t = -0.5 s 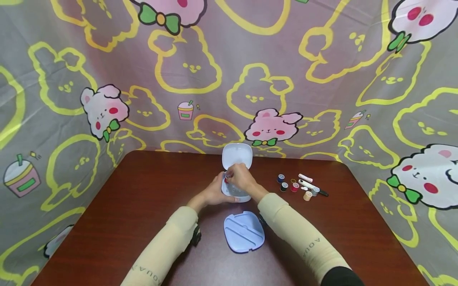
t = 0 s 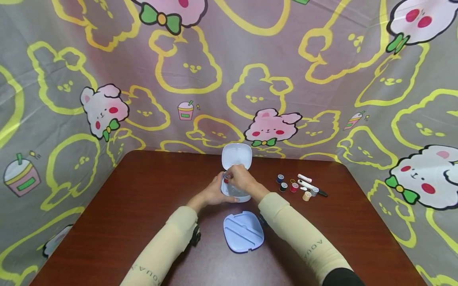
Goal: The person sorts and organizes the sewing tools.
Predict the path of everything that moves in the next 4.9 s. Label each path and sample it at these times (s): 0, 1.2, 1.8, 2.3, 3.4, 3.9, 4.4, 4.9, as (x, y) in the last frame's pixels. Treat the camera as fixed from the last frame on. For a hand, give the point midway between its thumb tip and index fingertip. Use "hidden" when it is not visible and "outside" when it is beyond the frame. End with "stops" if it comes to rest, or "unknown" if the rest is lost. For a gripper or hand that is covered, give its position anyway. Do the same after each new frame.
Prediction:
right hand: (227, 179) (232, 181) (238, 185) (244, 187) (253, 193) (260, 194) (268, 191) (280, 188)

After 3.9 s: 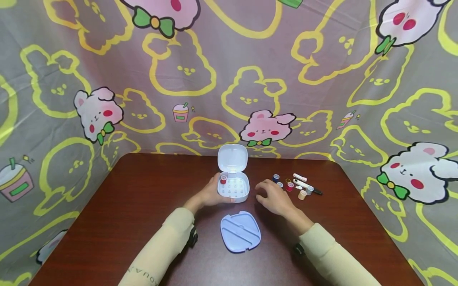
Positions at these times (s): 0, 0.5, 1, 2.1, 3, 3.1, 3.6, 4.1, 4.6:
dark green thread spool: (280, 185) (279, 186) (279, 187) (276, 187) (273, 188) (273, 188) (271, 188) (266, 189) (262, 187)
right hand: (256, 193) (264, 191) (275, 187) (275, 186) (272, 186) (273, 186) (271, 186) (266, 186) (262, 185)

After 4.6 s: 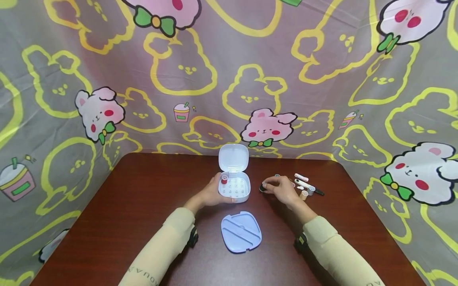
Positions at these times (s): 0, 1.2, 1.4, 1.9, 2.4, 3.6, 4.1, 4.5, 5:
dark green thread spool: (263, 188) (254, 183) (253, 183) (249, 182) (246, 182) (240, 176) (237, 176) stops
right hand: (263, 185) (255, 181) (253, 181) (250, 180) (247, 178) (240, 174) (237, 173) stops

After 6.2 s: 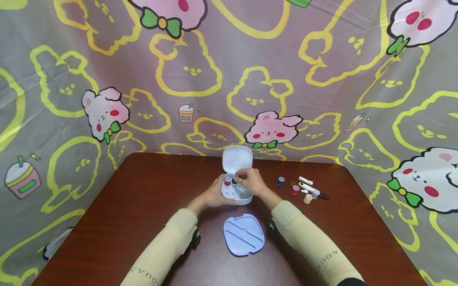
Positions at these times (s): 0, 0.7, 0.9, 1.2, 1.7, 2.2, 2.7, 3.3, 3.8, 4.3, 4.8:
right hand: (234, 178) (233, 180) (233, 180) (232, 180) (232, 181) (232, 180) (235, 182) (239, 183) (243, 184) (247, 187) (250, 190)

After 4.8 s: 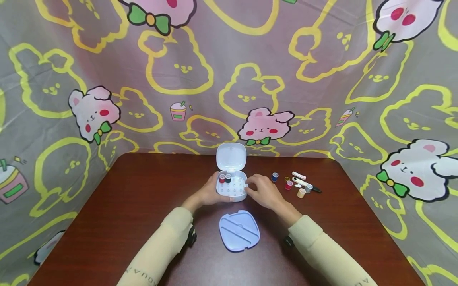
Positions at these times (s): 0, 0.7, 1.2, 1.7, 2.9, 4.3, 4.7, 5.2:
beige thread spool: (301, 193) (301, 193) (301, 193) hidden (301, 194) (296, 194) (292, 194) (287, 194)
right hand: (244, 187) (258, 191) (270, 194) (279, 194) (301, 191) (296, 191) (292, 191) (288, 192)

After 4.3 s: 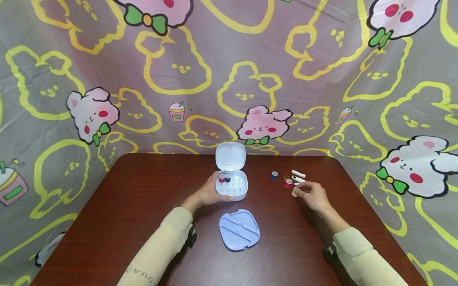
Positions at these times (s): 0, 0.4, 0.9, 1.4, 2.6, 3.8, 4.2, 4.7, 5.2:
beige thread spool: (295, 192) (292, 193) (286, 193) (278, 190) (264, 182) (251, 182) (247, 181) (242, 179) (239, 176)
right hand: (295, 190) (292, 190) (288, 191) (281, 188) (266, 179) (251, 179) (248, 178) (243, 176) (239, 173)

